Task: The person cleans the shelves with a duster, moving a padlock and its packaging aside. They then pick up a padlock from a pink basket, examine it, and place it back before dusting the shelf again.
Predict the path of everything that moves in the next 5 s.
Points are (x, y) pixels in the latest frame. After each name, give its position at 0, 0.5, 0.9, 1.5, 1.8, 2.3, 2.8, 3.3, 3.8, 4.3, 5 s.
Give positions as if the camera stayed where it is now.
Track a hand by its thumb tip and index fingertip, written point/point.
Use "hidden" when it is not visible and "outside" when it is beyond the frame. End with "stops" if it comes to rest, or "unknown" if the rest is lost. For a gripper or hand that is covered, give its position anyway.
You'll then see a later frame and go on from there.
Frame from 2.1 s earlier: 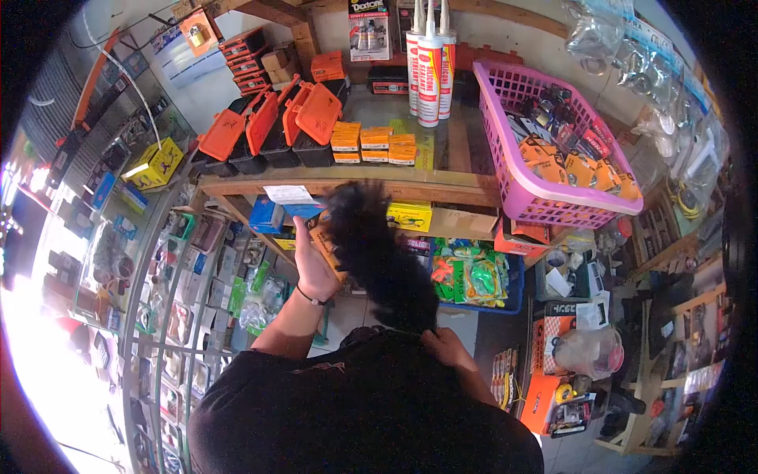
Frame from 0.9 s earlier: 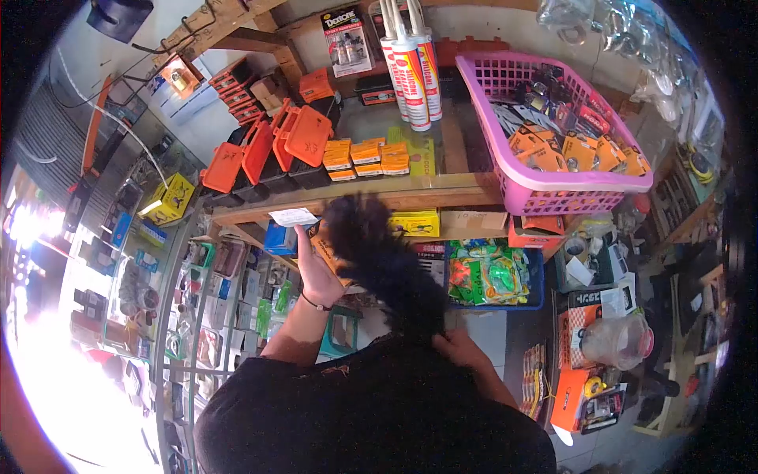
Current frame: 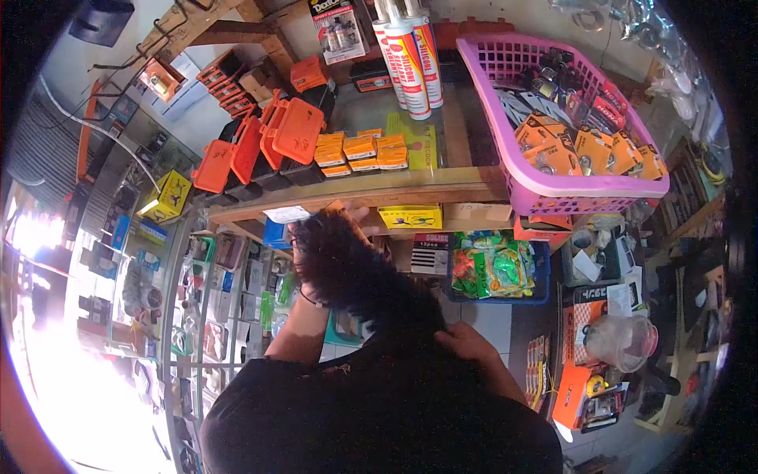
black feather duster: (368, 282) (373, 274) (377, 265) (392, 257) (397, 251) (357, 255) (349, 257) (325, 270) (321, 276) (314, 274) (308, 269)
padlock in orange and white card pack: (332, 241) (333, 242) (334, 244) (336, 245) (328, 238) (270, 236) (258, 235) (247, 234) (242, 243) (241, 250) (228, 242)
left hand: (297, 223)/(350, 203) (302, 216)/(349, 196) (308, 213)/(354, 198) (301, 220)/(345, 203) (291, 211)/(337, 197) (248, 217)/(276, 197) (240, 221)/(272, 201) (221, 231)/(246, 207) (220, 240)/(241, 219) (226, 250)/(237, 233) (212, 241)/(225, 221)
right hand: (436, 335)/(444, 342) (434, 332)/(441, 338) (432, 329)/(438, 342) (431, 336)/(438, 345) (428, 336)/(432, 347) (394, 326)/(402, 346) (387, 320)/(394, 339) (369, 320)/(384, 335) (369, 318)/(382, 334) (357, 324)/(371, 339) (348, 327)/(368, 339)

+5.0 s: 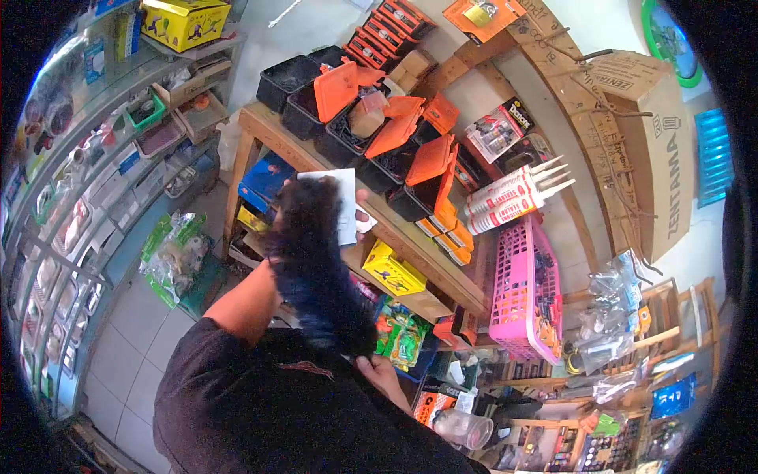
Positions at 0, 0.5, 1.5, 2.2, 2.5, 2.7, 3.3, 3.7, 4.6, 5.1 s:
black feather duster: (319, 273) (334, 241) (378, 251) (321, 264) (328, 262) (331, 265) (340, 271) (370, 267) (397, 280) (365, 288)
padlock in orange and white card pack: (332, 209) (349, 174) (325, 202) (345, 201) (343, 203) (344, 208) (386, 223) (395, 234) (419, 268) (417, 275)
left hand: (298, 178)/(355, 186) (287, 129)/(385, 139) (262, 163)/(340, 158) (288, 161)/(369, 173) (286, 167)/(357, 171) (293, 167)/(379, 181) (373, 187)/(412, 202) (366, 195)/(423, 201) (394, 223)/(448, 231) (387, 233)/(444, 239)
right hand: (354, 359)/(358, 374) (346, 340)/(351, 354) (349, 350)/(349, 362) (344, 358)/(353, 371) (342, 359)/(347, 372) (342, 360)/(345, 369) (365, 363)/(368, 375) (379, 363)/(381, 372) (382, 368)/(376, 377) (379, 371)/(375, 379)

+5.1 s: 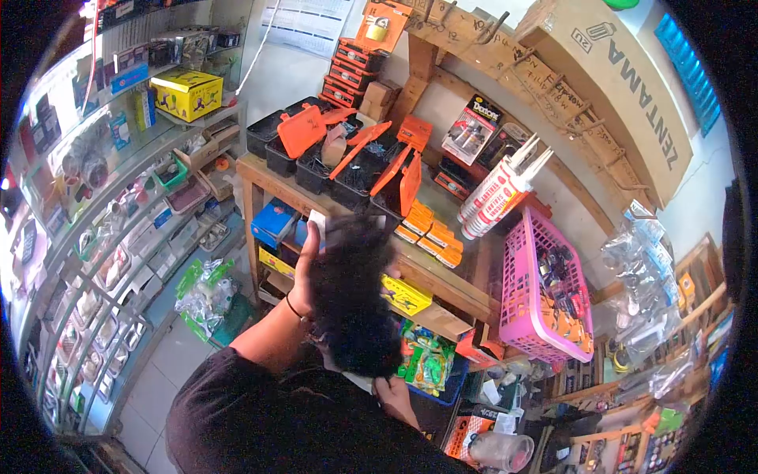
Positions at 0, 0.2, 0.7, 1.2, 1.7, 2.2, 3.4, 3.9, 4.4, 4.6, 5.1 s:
black feather duster: (355, 299) (339, 306) (370, 302) (370, 290) (359, 310) (364, 312) (378, 313) (372, 311) (405, 318) (419, 318) (391, 318)
padlock in orange and white card pack: (348, 255) (355, 256) (348, 264) (343, 252) (360, 271) (400, 271) (397, 278) (421, 278) (433, 277) (440, 267) (444, 267)
left hand: (309, 219)/(374, 222) (332, 222)/(377, 233) (317, 226)/(377, 234) (316, 219)/(363, 224) (341, 234)/(386, 245) (383, 251)/(423, 248) (381, 242)/(424, 255) (407, 249)/(450, 270) (420, 236)/(461, 255) (435, 230)/(468, 249) (438, 242)/(465, 261)
right hand: (374, 379)/(373, 390) (367, 383)/(369, 391) (363, 384)/(361, 390) (360, 378)/(359, 388) (365, 390)/(363, 399) (375, 390)/(373, 400) (373, 392)/(371, 402) (379, 393)/(375, 400) (386, 394)/(381, 402) (387, 391)/(379, 401) (369, 391)/(360, 404)

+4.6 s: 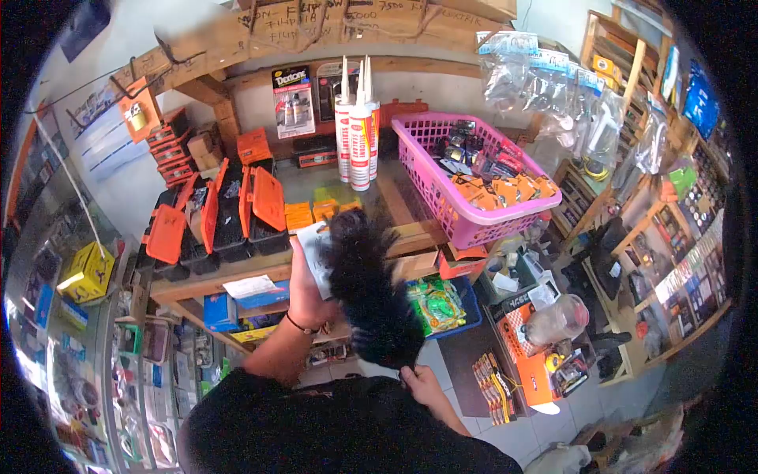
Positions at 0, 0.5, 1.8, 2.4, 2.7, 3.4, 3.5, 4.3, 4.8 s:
black feather duster: (373, 293) (352, 311) (337, 292) (327, 309) (320, 318) (345, 297) (312, 320) (319, 329) (334, 323)
padlock in orange and white card pack: (326, 258) (336, 250) (241, 273) (243, 283) (242, 280) (259, 274) (281, 270) (263, 275) (271, 281)
left hand: (293, 234)/(339, 220) (314, 234)/(352, 227) (210, 263)/(241, 240) (217, 274)/(250, 254) (220, 278)/(248, 258) (229, 262)/(266, 239) (283, 281)/(280, 256) (238, 260)/(269, 244) (247, 271)/(280, 252)
right hand: (398, 372)/(402, 382) (383, 384)/(388, 398) (366, 371)/(377, 382) (353, 381)/(366, 392) (355, 386)/(366, 394) (366, 373)/(373, 388) (349, 386)/(365, 396) (368, 387)/(381, 400) (374, 388)/(388, 402)

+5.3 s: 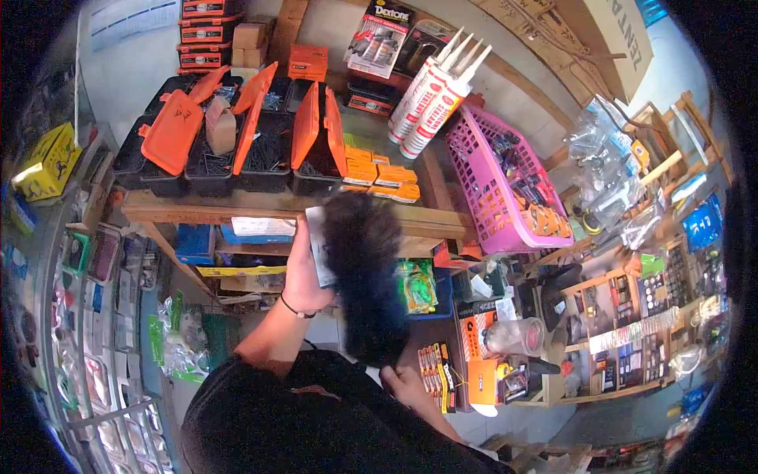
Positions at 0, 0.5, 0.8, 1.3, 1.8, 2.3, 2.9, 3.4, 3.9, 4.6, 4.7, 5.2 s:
black feather duster: (367, 281) (375, 281) (363, 288) (377, 282) (377, 282) (359, 290) (371, 286) (354, 289) (344, 285) (329, 301) (333, 292) (317, 304)
padlock in orange and white card pack: (330, 246) (328, 250) (328, 252) (324, 254) (323, 255) (320, 260) (322, 263) (309, 268) (306, 266) (336, 254) (334, 250) (331, 249)
left hand: (299, 213)/(340, 200) (296, 218)/(340, 204) (300, 217)/(355, 209) (287, 221)/(343, 207) (289, 227)/(333, 210) (295, 228)/(347, 218) (292, 230)/(341, 216) (270, 238)/(327, 222) (260, 236)/(322, 219) (273, 230)/(340, 221) (282, 225)/(356, 222) (307, 235)/(345, 228)
right hand: (381, 369)/(386, 382) (386, 370)/(391, 386) (380, 376)/(386, 388) (384, 370)/(388, 385) (387, 369)/(384, 380) (384, 371)/(383, 383) (377, 376)/(380, 387) (368, 372)/(367, 383) (364, 372)/(368, 382) (365, 376)/(371, 385) (370, 371)/(371, 382) (360, 374)/(364, 381)

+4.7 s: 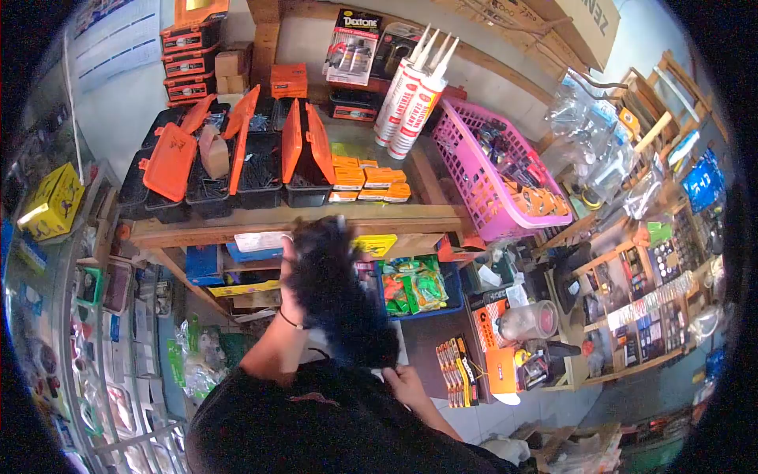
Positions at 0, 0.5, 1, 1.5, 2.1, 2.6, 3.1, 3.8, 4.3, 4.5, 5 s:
black feather duster: (339, 296) (324, 309) (349, 291) (347, 289) (343, 289) (326, 301) (309, 313) (352, 293) (351, 289) (344, 290) (329, 296)
padlock in orange and white card pack: (327, 252) (328, 254) (318, 261) (316, 258) (313, 261) (323, 256) (314, 259) (312, 267) (305, 263) (302, 261) (310, 254)
left hand: (278, 235)/(344, 224) (303, 242)/(340, 233) (278, 234)/(329, 220) (278, 231)/(319, 217) (281, 237)/(324, 221) (277, 240)/(322, 223) (280, 237)/(323, 226) (275, 242)/(317, 226) (271, 236)/(315, 221) (267, 235)/(311, 218) (283, 232)/(331, 223)

